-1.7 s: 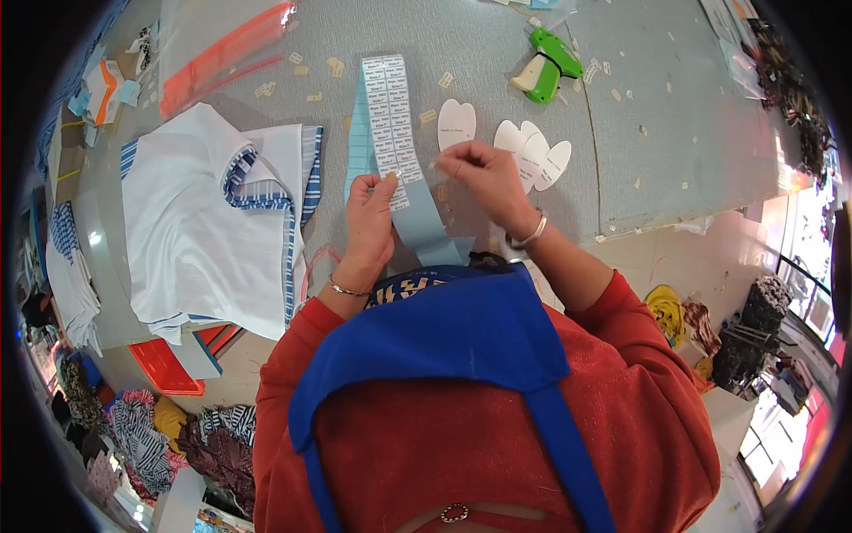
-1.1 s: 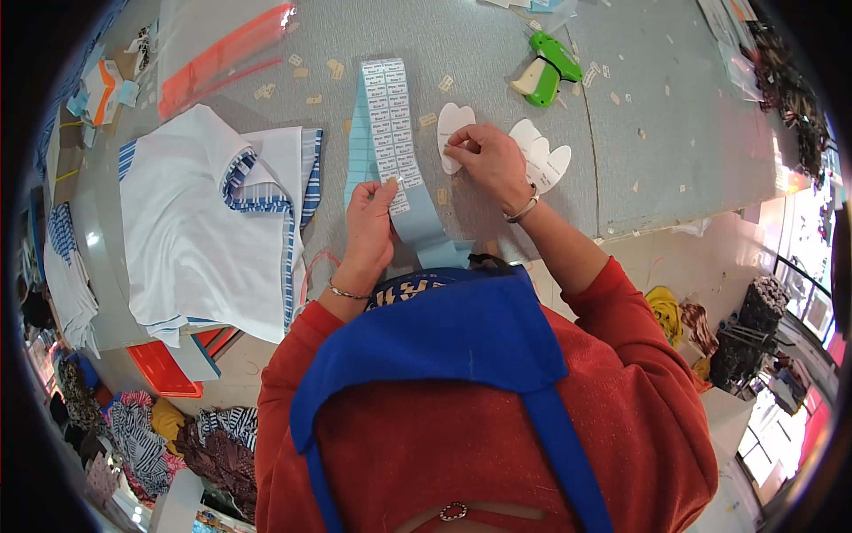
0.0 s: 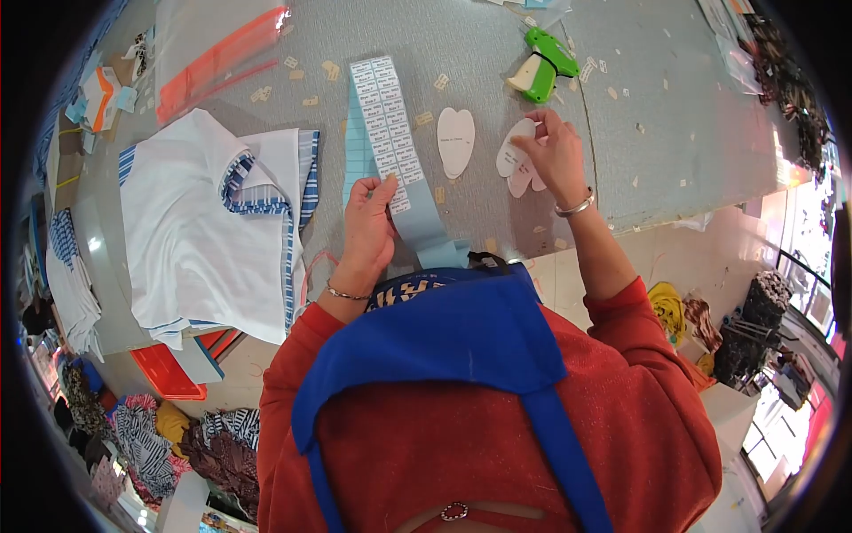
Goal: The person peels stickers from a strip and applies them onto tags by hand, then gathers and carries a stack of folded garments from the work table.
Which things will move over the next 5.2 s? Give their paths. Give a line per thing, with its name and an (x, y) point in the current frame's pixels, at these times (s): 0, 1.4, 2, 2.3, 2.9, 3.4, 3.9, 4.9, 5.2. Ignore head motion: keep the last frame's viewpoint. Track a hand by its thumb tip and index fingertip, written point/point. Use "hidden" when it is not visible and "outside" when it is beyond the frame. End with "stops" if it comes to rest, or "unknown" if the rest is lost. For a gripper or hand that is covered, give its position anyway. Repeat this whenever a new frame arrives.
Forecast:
white oval tag: (454, 144) (451, 143) (446, 147) (457, 154) (514, 153) (513, 152) (513, 152) hidden hidden
right hand: (522, 137)/(534, 113) (459, 153)/(466, 152) (457, 158)/(442, 114) (462, 150)/(471, 119) (497, 152)/(507, 125) (429, 211)/(425, 205) (432, 216)/(432, 206) (465, 170)/(475, 122) (463, 154)/(478, 127)

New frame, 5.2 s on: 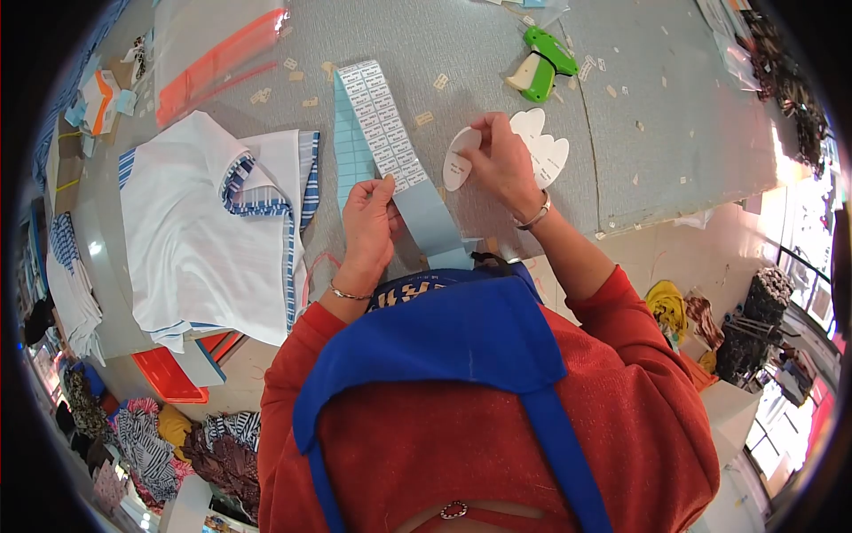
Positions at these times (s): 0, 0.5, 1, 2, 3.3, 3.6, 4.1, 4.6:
blue strip of white stickers: (393, 155) (395, 154) (400, 155) (397, 160) (397, 160) (406, 161) (412, 163) (395, 164)
white oval tag: (461, 159) (523, 147) (524, 154) hidden hidden hidden hidden hidden
white oval tag: hidden (467, 150) (467, 150) (464, 155) (524, 151) (522, 148) (518, 156) hidden
right hand: (463, 154)/(478, 127) (524, 143)/(533, 129) (434, 187)/(433, 175) (464, 168)/(465, 171) (528, 157)/(537, 135) (515, 147)/(526, 127) (427, 207)/(426, 199) (453, 187)/(454, 187)

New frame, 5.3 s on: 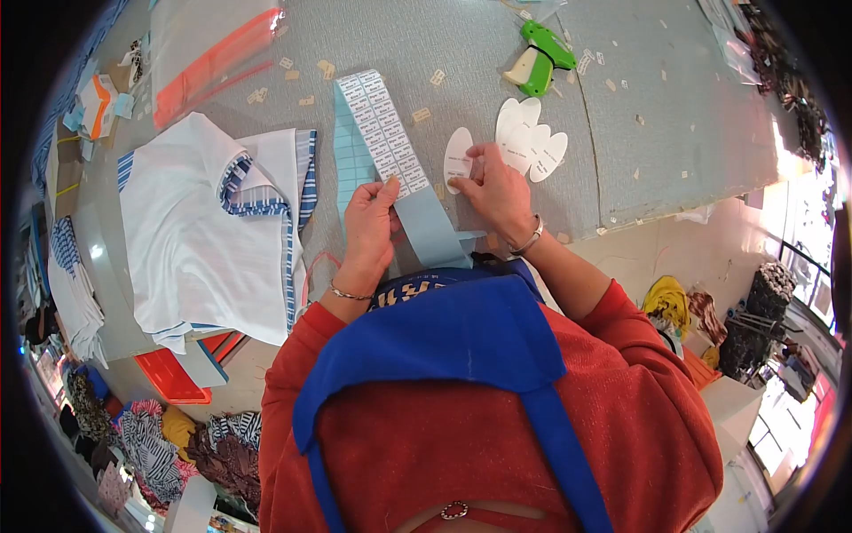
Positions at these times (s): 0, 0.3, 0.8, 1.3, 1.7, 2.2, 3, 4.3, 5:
blue strip of white stickers: (397, 163) (399, 163) (396, 163) (403, 163) (401, 167) (395, 169) (398, 170) (414, 168) (397, 172)
white oval tag: (458, 160) (455, 161) (465, 165) (536, 154) (536, 154) (536, 154) (536, 154) hidden hidden
white oval tag: hidden hidden hidden (467, 160) (467, 160) (467, 160) (459, 169) (531, 156) hidden
right hand: (458, 184)/(473, 155) (461, 180)/(465, 126) (470, 165)/(483, 136) (488, 162)/(491, 146) (432, 199)/(427, 191) (463, 179)/(464, 180) (463, 176)/(472, 133) (437, 204)/(434, 191) (461, 188)/(461, 189)

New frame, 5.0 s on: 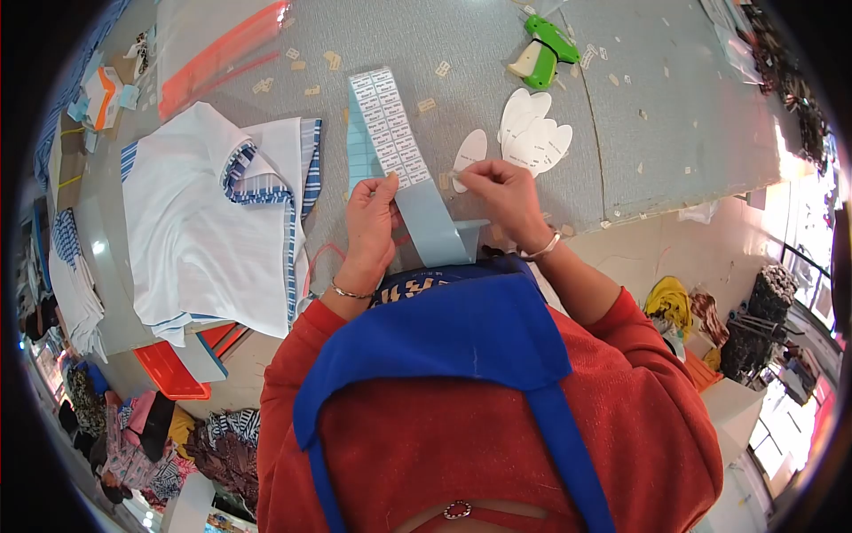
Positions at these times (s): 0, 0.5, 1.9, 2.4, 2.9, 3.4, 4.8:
blue strip of white stickers: (401, 160) (403, 162) (307, 252) (316, 415) (234, 493) (226, 483) (194, 455)
left hand: (391, 178)/(390, 184) (393, 180)/(392, 187) (352, 203)/(352, 207) (327, 276)/(325, 258) (245, 378)/(258, 376) (228, 387)/(240, 386) (236, 402)/(230, 404)
right hand: (465, 176)/(465, 177) (469, 175)/(472, 173) (385, 194)/(385, 190) (355, 276)/(367, 253) (256, 383)/(261, 368) (241, 397)/(242, 388) (207, 433)/(212, 424)

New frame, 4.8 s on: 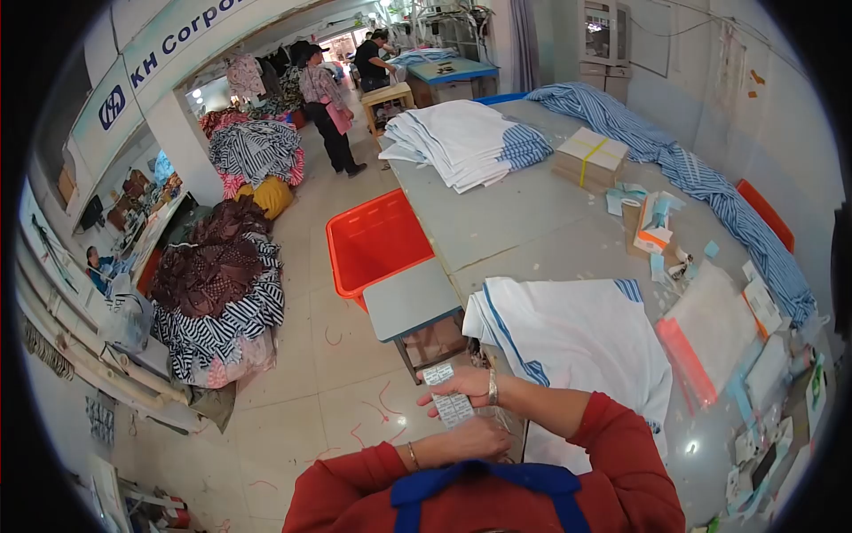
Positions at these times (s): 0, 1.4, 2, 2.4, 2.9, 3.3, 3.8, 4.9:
blue strip of white stickers: (449, 396) (541, 202) (567, 257) (601, 184) (592, 214) (589, 231) stops
left hand: (504, 454)/(498, 446) (386, 336)/(389, 329) (403, 306)/(403, 303) (405, 307)/(405, 304) (385, 305)/(387, 302) (326, 285)/(326, 280) (364, 297)/(365, 291) (275, 326)/(279, 325)
right hand: (432, 390)/(419, 382) (528, 184)/(542, 176) (579, 230)/(594, 242) (584, 181)/(606, 179) (557, 229)/(576, 224) (469, 198)/(481, 188) (392, 319)/(391, 315) (340, 347)/(344, 347)

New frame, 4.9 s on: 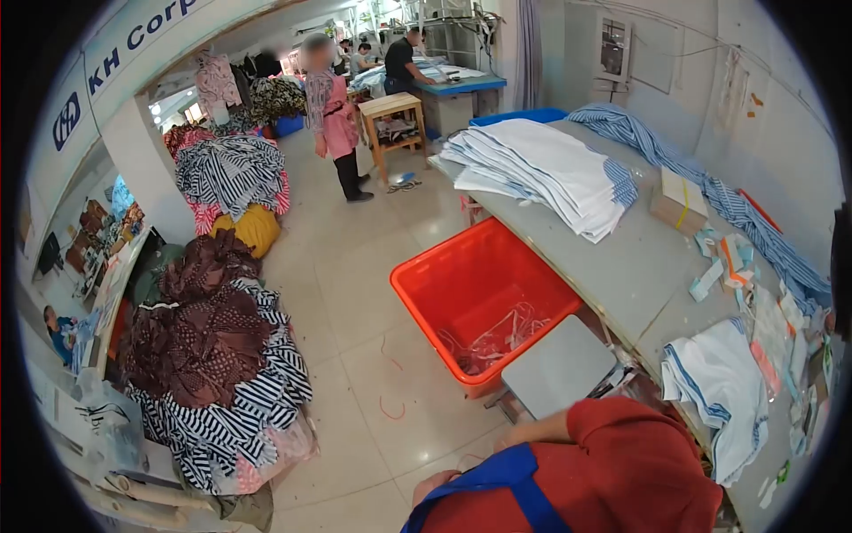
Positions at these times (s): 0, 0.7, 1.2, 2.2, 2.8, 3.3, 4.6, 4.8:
left hand: (459, 478)/(456, 471) (395, 428)/(395, 417) (346, 323)/(354, 324) (223, 413)/(246, 418) (215, 406)/(236, 409) (153, 287)/(176, 278) (132, 258)/(163, 232) (181, 231)/(200, 198)
right hand: (489, 449)/(488, 446) (445, 428)/(447, 424) (450, 379)/(455, 379) (525, 391)/(525, 388) (478, 426)/(480, 425) (487, 261)/(491, 254) (202, 280)/(188, 273) (265, 198)/(245, 184)

